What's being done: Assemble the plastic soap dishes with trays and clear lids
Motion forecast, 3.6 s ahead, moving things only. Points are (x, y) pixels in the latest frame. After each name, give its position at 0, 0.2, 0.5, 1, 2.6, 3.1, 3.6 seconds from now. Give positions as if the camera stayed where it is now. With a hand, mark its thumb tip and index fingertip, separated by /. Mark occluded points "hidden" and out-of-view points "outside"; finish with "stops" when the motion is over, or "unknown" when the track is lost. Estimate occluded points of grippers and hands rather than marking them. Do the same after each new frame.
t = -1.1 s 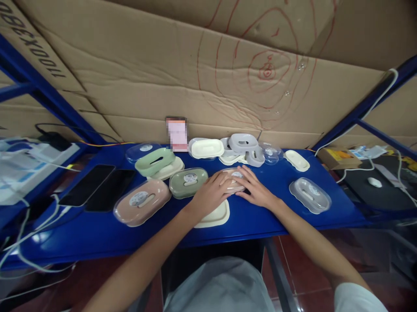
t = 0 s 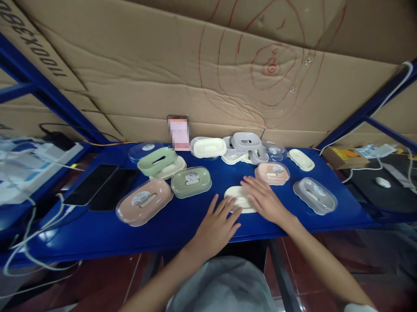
cream tray: (241, 199) (231, 203) (221, 212) hidden hidden hidden hidden
grey slotted soap dish: (246, 140) (244, 140) (238, 163) (219, 208) (224, 206) (223, 204) (217, 209)
clear lid with sticker: (275, 152) (275, 152) (275, 152) (275, 152) (268, 155) (269, 154) (217, 202)
left hand: (239, 223)/(243, 209) (220, 221)/(227, 215) (209, 229)/(216, 217) (212, 227)/(220, 222) (212, 227)/(215, 214) (211, 224)/(215, 213) (207, 222)/(202, 201)
right hand: (247, 194)/(239, 179) (250, 154)/(246, 143) (241, 178)/(236, 168) (236, 222)/(225, 213) (262, 157)/(263, 148) (265, 156)/(270, 145) (228, 219)/(215, 208)

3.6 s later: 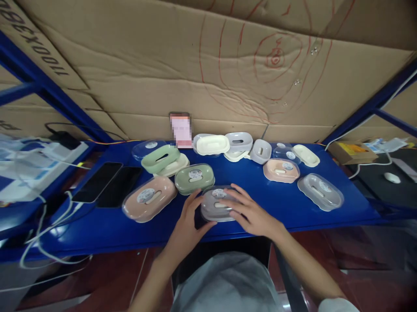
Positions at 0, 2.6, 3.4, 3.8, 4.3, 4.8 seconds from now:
green soap dish with lid: (194, 179) (194, 179) (194, 179) (194, 171) (233, 159) (233, 159)
grey slotted soap dish: (220, 205) (331, 179) stops
clear lid with sticker: (220, 198) (333, 175) stops
green slotted soap dish: (161, 158) (161, 158) (231, 180) (245, 181) (239, 204) (240, 188)
cream tray: (175, 166) (175, 166) (175, 166) (175, 166) (175, 166) (201, 186)
left hand: (211, 218)/(204, 198) (168, 177)/(166, 168) (217, 192)/(225, 189) (198, 183)/(201, 173) (200, 174)/(210, 163) (205, 195)/(218, 189)

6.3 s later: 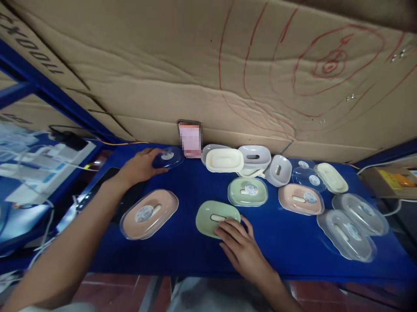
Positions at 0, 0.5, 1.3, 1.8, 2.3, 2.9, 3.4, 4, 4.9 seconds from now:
large pink soap dish with lid: (149, 214) (149, 214) (149, 214) (149, 214) (146, 209) (159, 173) stops
green soap dish with lid: (248, 192) (248, 192) (248, 192) (248, 192) (248, 192) (186, 189) (191, 184) stops
green slotted soap dish: (218, 218) (219, 217) (226, 218) (227, 219) (224, 218) (234, 209) (174, 226) (158, 217) (158, 217)
clear lid with sticker: (167, 158) (206, 193) (228, 216) (229, 217) (226, 217) (236, 207) (174, 224) (158, 214) (158, 214)
cream tray: (225, 159) (225, 159) (225, 159) (225, 159) (225, 159) (225, 159) (225, 159) (227, 222) (220, 217)
grey slotted soap dish: (206, 153) (206, 153) (206, 153) (206, 153) (206, 153) (206, 153) (206, 153) (206, 153) (219, 217)
left hand: (171, 159)/(163, 149) (189, 213)/(195, 205) (211, 233)/(221, 228) (206, 231)/(225, 227) (163, 223)/(166, 213) (190, 210)/(199, 196) (198, 240)/(203, 226) (216, 237)/(227, 229) (205, 233)/(212, 219)
right hand: (223, 241)/(212, 229) (229, 238)/(234, 214) (236, 237)/(234, 221) (238, 238)/(232, 221) (231, 238)/(229, 219) (246, 230)/(246, 210) (231, 187)/(227, 170) (235, 200)/(228, 189) (233, 236)/(223, 229)

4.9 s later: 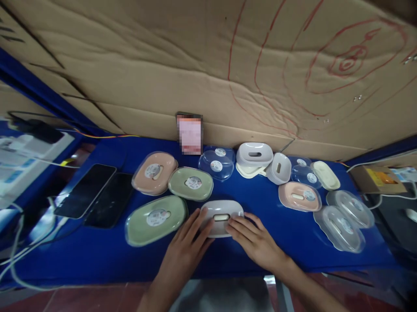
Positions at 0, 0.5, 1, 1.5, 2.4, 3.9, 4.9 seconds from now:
grey slotted soap dish: (222, 218) (221, 224) (227, 223) (227, 228) (158, 181) stops
clear lid with sticker: (216, 166) (215, 167) (228, 221) (229, 226) (158, 178) stops
clear lid with sticker: (220, 154) (220, 154) (220, 154) (220, 154) (220, 154) (220, 154) (216, 164)
grey slotted soap dish: (255, 154) (255, 154) (255, 154) (255, 154) (232, 223) (237, 210) (219, 220)
cream tray: (250, 171) (250, 171) (250, 171) (250, 171) (250, 171) (234, 228) hidden
left hand: (207, 236)/(214, 221) (211, 240)/(216, 227) (215, 238)/(214, 211) (214, 241)/(217, 218) (222, 239)/(231, 223) (228, 228)/(231, 224) (209, 235)/(216, 230)
right hand: (237, 237)/(225, 230) (218, 180)/(219, 162) (242, 239)/(230, 225) (238, 249)/(230, 232) (247, 237)/(236, 229) (271, 222)/(264, 210) (217, 178)/(214, 153)

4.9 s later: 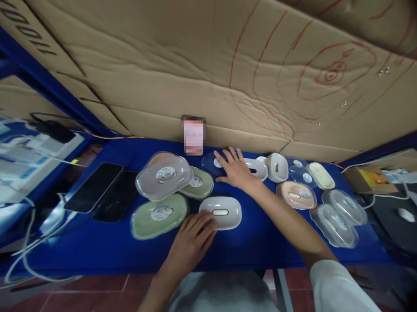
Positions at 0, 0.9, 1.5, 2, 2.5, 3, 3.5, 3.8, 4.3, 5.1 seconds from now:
clear lid with sticker: (217, 163) (227, 211) (222, 164) stops
grey slotted soap dish: (220, 212) (226, 214) (221, 166) stops
grey slotted soap dish: (255, 170) (255, 170) (260, 167) (236, 214) (227, 211) (224, 218) (212, 216) (218, 219) (224, 209) (226, 211)
cream tray: (262, 160) (262, 160) (262, 160) (262, 160) (262, 160) (262, 160) (244, 213) (242, 216) (226, 210) (227, 210)
grey slotted soap dish: (277, 167) (277, 167) (277, 167) (280, 164) (248, 197) (259, 193) (259, 193) (259, 193) (266, 175) (263, 176)
left hand: (211, 230)/(218, 225) (213, 227)/(217, 206) (226, 234)/(232, 217) (227, 230)/(236, 222) (215, 232)/(224, 222) (214, 238)/(224, 228) (202, 239)/(213, 227) (209, 241)/(220, 230) (221, 229)/(228, 219) (216, 231)/(227, 216)
right hand: (218, 177)/(215, 153) (238, 232)/(225, 220) (236, 183)/(243, 163) (269, 178)/(272, 166) (266, 221)/(250, 211) (265, 188)/(253, 180) (247, 238)/(236, 233) (248, 239)/(240, 234) (257, 202)/(246, 187) (302, 180)/(291, 169)

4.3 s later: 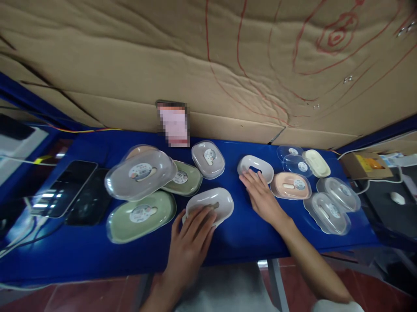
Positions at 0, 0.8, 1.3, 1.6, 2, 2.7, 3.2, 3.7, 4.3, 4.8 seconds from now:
grey slotted soap dish: (210, 208) (213, 208) (223, 206) (225, 208) (223, 207) (241, 176) (241, 161) stops
cream tray: (212, 210) (214, 209) (223, 203) hidden hidden hidden hidden hidden hidden hidden
clear lid with sticker: (298, 166) (297, 165) (295, 165) (228, 204) (226, 206) (243, 175) (242, 158) stops
grey slotted soap dish: (255, 170) (255, 168) (255, 168) (255, 168) (255, 168) (255, 168) (255, 168) (255, 168) (271, 151) (221, 209)
left hand: (209, 227)/(216, 217) (205, 229)/(215, 214) (212, 221)/(214, 201) (213, 222)/(208, 196) (210, 222)/(209, 197) (218, 229)/(227, 212) (220, 233)/(229, 221) (220, 231)/(229, 222) (220, 231)/(229, 219) (207, 229)/(221, 220)
right hand: (248, 197)/(236, 182) (296, 171)/(286, 160) (289, 182)/(299, 156) (235, 224)/(225, 206) (234, 225)/(222, 208) (238, 191)/(243, 174) (238, 173)/(241, 154) (245, 175)/(230, 162) (275, 161)/(274, 158) (291, 178)/(280, 168)

